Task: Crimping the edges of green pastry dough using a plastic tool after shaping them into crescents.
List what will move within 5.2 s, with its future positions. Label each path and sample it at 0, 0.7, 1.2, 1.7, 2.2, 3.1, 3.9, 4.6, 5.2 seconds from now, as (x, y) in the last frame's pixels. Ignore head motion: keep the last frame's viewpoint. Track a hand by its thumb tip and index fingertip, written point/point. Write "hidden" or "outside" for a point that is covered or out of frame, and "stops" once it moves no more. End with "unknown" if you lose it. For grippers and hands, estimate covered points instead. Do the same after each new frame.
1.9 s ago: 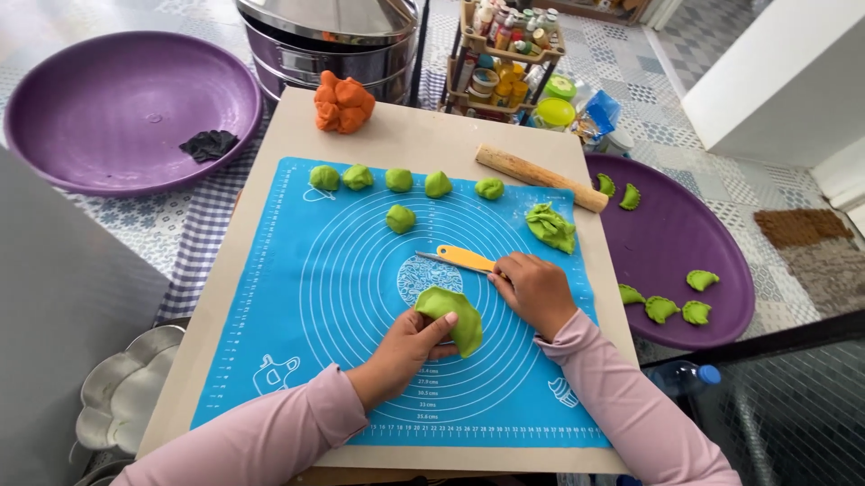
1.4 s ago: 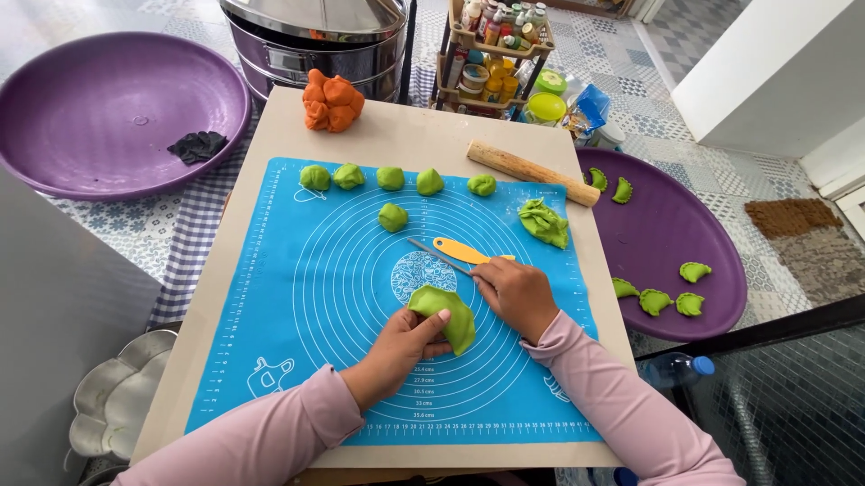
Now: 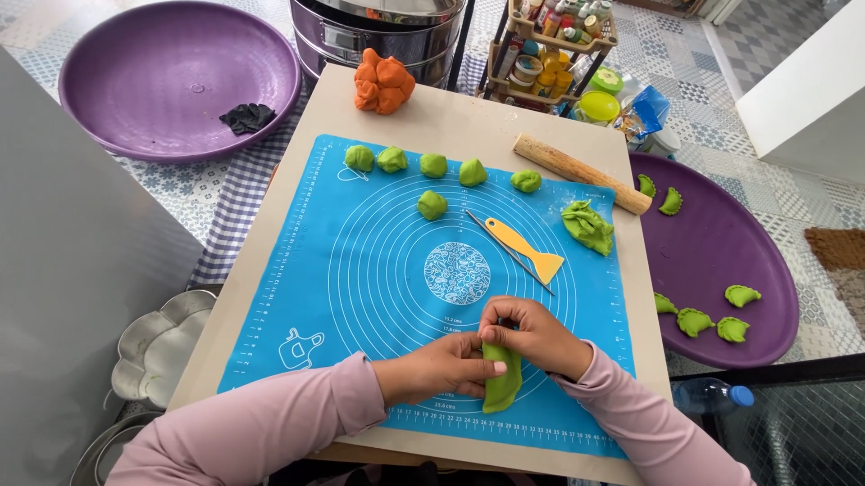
green dough crescent: (501, 377) (501, 370) (501, 376) (499, 359) (499, 358) (498, 349) (494, 343) (484, 330) (482, 325)
left hand: (503, 367)/(514, 356) (504, 363)/(515, 362) (503, 362)/(515, 359) (501, 351)/(511, 345) (498, 350)/(508, 341) (501, 351)/(508, 339) (507, 349)/(511, 337) (500, 345)/(502, 328) (497, 337)/(501, 323)
right hand: (477, 332)/(484, 340) (489, 321)/(462, 325) (480, 327)/(488, 340) (492, 292)/(478, 325) (484, 310)/(473, 318) (488, 312)/(471, 299) (484, 308)/(486, 321) (491, 303)/(488, 311) (495, 293)/(495, 310)

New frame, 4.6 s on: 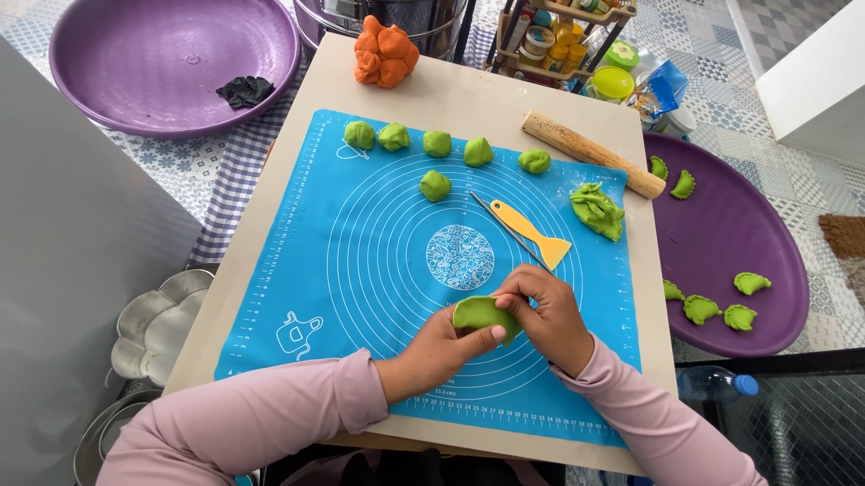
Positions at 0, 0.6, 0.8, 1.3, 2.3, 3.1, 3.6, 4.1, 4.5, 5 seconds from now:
green dough crescent: (485, 317) (484, 312) (483, 312) (479, 305) (473, 294) stops
left hand: (502, 333)/(504, 314) (499, 324)/(503, 310) (499, 325)/(504, 310) (492, 315)/(498, 300) (483, 305)/(492, 289) (478, 301)/(487, 286) (476, 301)/(485, 284) (471, 296)/(481, 281) (473, 295)/(482, 282) (479, 296)/(489, 288)
right hand: (493, 290)/(490, 298) (498, 280)/(497, 297) (500, 280)/(496, 296) (500, 278)/(499, 290) (514, 270)/(489, 270) (507, 276)/(495, 310) (511, 274)/(502, 310) (500, 277)/(498, 311) (512, 269)/(491, 283) (509, 260)/(495, 283)

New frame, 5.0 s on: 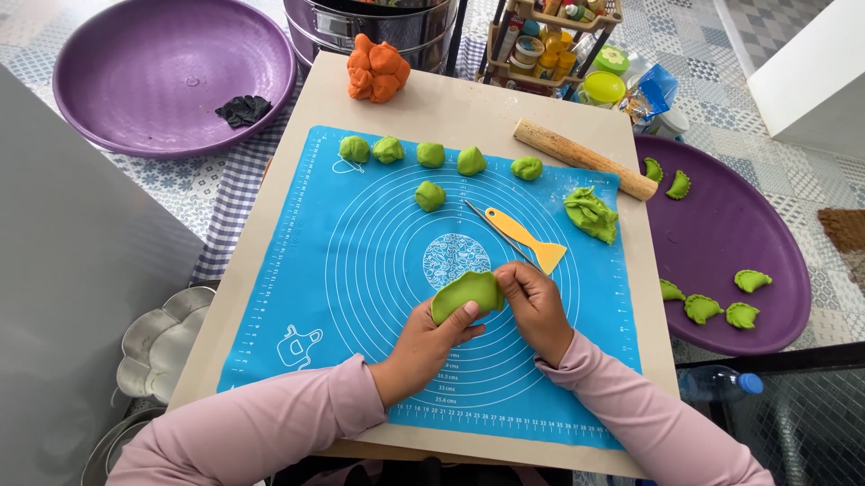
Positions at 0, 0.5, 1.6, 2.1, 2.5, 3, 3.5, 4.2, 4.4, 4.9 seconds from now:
green dough crescent: (468, 294) (470, 300) (485, 320) (489, 325) (488, 324) (486, 319) (488, 324) (496, 341) (498, 343) (498, 329)
left hand: (476, 302)/(485, 293) (481, 308)/(478, 292) (497, 329)/(497, 320) (503, 334)/(505, 322) (499, 333)/(499, 319) (497, 331)/(496, 313) (500, 337)/(500, 322) (506, 354)/(507, 337) (507, 354)/(507, 339) (503, 341)/(504, 321)
right hand: (504, 265)/(492, 288) (498, 281)/(497, 295) (489, 298)/(472, 286) (494, 285)/(489, 310) (489, 289)/(485, 294) (495, 291)/(483, 281) (494, 295)/(478, 283) (480, 303)/(474, 300) (484, 298)/(487, 313) (510, 292)/(487, 273)

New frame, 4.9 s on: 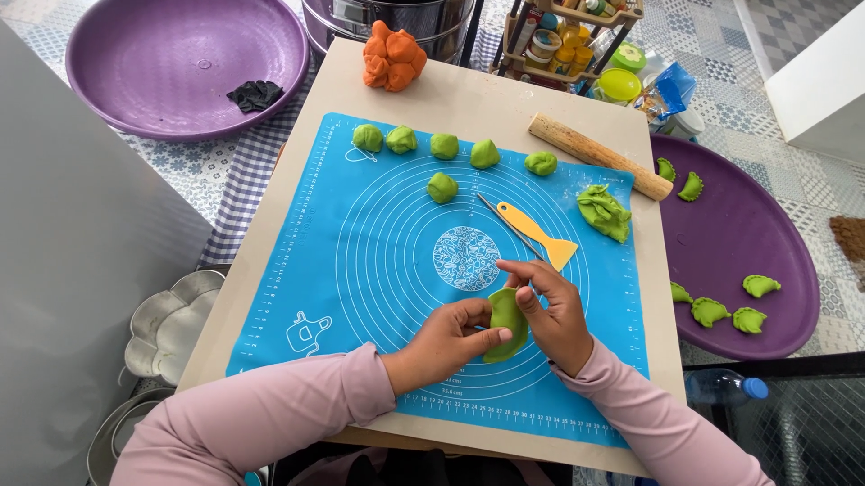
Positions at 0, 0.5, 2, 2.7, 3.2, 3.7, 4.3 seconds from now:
right hand: (520, 288)/(496, 268) (503, 288)/(497, 298) (495, 289)/(487, 286) (509, 288)/(493, 283) (500, 289)/(497, 294) (515, 275)/(497, 274) (495, 282)/(495, 299)

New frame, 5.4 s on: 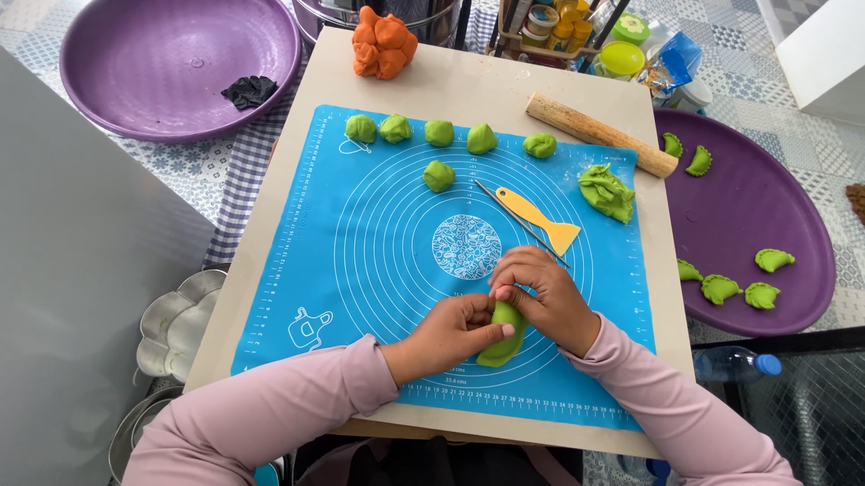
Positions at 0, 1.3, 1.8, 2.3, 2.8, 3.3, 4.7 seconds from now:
green dough crescent: (503, 332) (500, 312) stops
left hand: (507, 331)/(509, 315) (510, 319)/(510, 299) (511, 321)/(513, 303) (511, 320)/(513, 300) (509, 325)/(512, 305) (511, 323)/(512, 303) (507, 319)/(510, 298)
right hand: (492, 289)/(493, 297) (497, 282)/(485, 266) (498, 282)/(495, 288) (498, 280)/(492, 281) (498, 281)/(497, 289) (504, 275)/(502, 275) (502, 277)/(501, 278)

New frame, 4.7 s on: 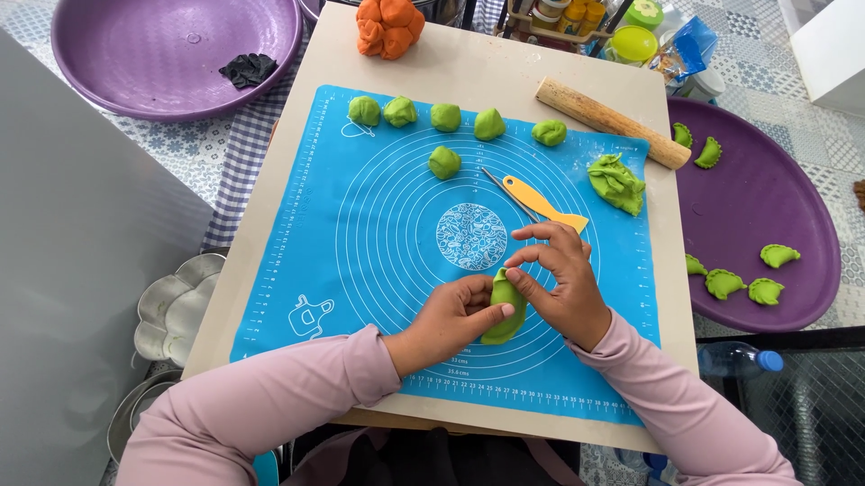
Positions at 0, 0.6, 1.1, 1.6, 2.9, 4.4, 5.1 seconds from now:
green dough crescent: (504, 306) (506, 308) (506, 314) (505, 303) (506, 298) (502, 297) (503, 286)
left hand: (513, 311)/(516, 289) (514, 313)/(516, 291) (516, 317)/(518, 295) (514, 312)/(517, 290) (512, 307)/(512, 282) (511, 304)/(512, 278) (510, 301)/(508, 265)

